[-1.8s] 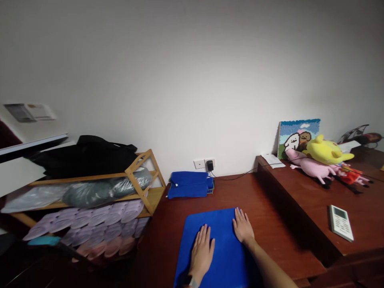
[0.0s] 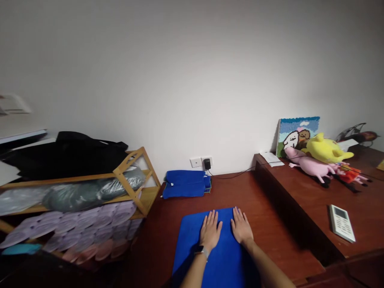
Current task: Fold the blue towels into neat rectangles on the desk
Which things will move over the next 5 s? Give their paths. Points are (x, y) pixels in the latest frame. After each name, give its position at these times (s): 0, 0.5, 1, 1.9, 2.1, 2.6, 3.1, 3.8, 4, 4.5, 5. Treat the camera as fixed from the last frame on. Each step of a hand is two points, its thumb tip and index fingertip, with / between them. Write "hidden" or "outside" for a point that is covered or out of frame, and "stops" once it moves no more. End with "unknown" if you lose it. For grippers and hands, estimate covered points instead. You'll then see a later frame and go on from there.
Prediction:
left hand: (220, 223)/(217, 212) (194, 226)/(190, 215) (196, 224)/(193, 213) (191, 228)/(187, 218) (192, 227)/(188, 217) (221, 232)/(218, 219) (196, 238)/(191, 225) (225, 246)/(222, 229) (199, 247)/(194, 233) (198, 250)/(195, 234) (200, 264)/(196, 247)
right hand: (232, 220)/(234, 209) (232, 220)/(234, 209) (232, 220)/(234, 209) (232, 220)/(234, 209) (232, 220)/(234, 209) (232, 220)/(234, 209) (233, 221)/(235, 210) (237, 237)/(238, 224) (236, 237)/(238, 223) (240, 255)/(241, 238) (241, 256)/(241, 239)

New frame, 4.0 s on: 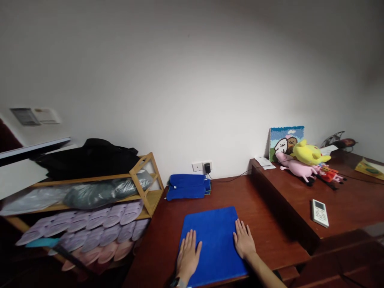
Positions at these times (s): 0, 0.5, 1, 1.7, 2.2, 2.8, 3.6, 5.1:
left hand: (200, 243)/(196, 231) (199, 244)/(196, 230) (202, 257)/(197, 243) (217, 252)/(215, 236) (195, 254)/(189, 241) (195, 249)/(190, 237) (189, 232)/(185, 222) (226, 260)/(225, 240)
right hand: (234, 233)/(235, 221) (238, 248)/(238, 234) (238, 249)/(238, 235) (237, 252)/(238, 238) (237, 253)/(239, 239) (229, 218)/(231, 209) (230, 218)/(232, 209) (236, 251)/(236, 237)

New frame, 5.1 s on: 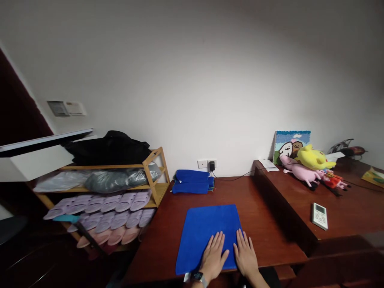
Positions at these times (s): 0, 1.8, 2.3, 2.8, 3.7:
blue towel: (211, 236) (242, 192) stops
right hand: (235, 245)/(236, 232) (237, 199)/(239, 192) (236, 195)/(236, 190) (206, 192)/(208, 187) unknown

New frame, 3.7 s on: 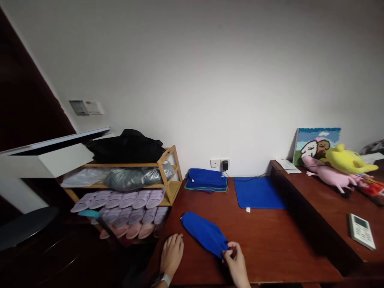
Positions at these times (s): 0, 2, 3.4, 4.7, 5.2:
blue towel: hidden (247, 247) (220, 276) (232, 228) (232, 243)
left hand: (182, 241)/(184, 236) (194, 234)/(195, 232) (140, 217)/(152, 202) (171, 251)/(178, 249) (171, 275)/(177, 268)

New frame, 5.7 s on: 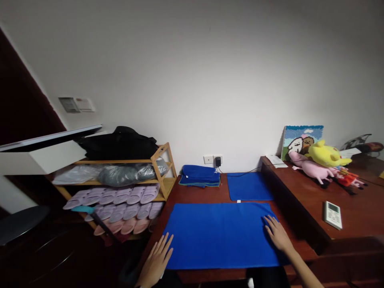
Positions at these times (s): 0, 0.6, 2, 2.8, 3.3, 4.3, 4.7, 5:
left hand: (170, 248)/(173, 234) (183, 214)/(184, 206) (182, 213)/(181, 205) (182, 213)/(179, 205) (181, 213)/(179, 205) (177, 237)/(176, 225) stops
right hand: (266, 226)/(265, 219) (256, 210)/(256, 203) (245, 210)/(247, 202) (242, 208)/(244, 201) (232, 212)/(234, 204) (200, 240)/(202, 226) (267, 238)/(267, 227) (280, 241)/(279, 228)

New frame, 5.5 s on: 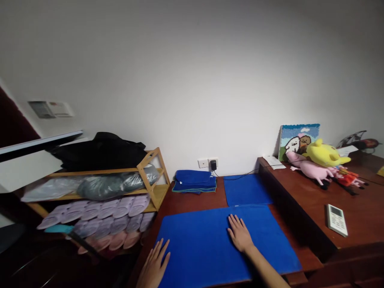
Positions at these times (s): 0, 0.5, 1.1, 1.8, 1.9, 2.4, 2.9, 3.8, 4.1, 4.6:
left hand: (168, 254)/(168, 239) (167, 255)/(168, 241) (175, 226)/(175, 216) (176, 226)/(175, 217) (176, 226)/(175, 216) (176, 226)/(175, 216) (175, 226)/(175, 216) (169, 232)/(170, 224) (166, 249)/(167, 237) (167, 247)/(168, 235)
right hand: (230, 228)/(230, 216) (265, 212)/(267, 205) (263, 215)/(264, 206) (215, 221)/(216, 212) (229, 220)/(230, 210) (266, 213)/(267, 206) (213, 222)/(215, 211) (234, 219)/(235, 209) (196, 235)/(199, 222) (273, 230)/(273, 221)

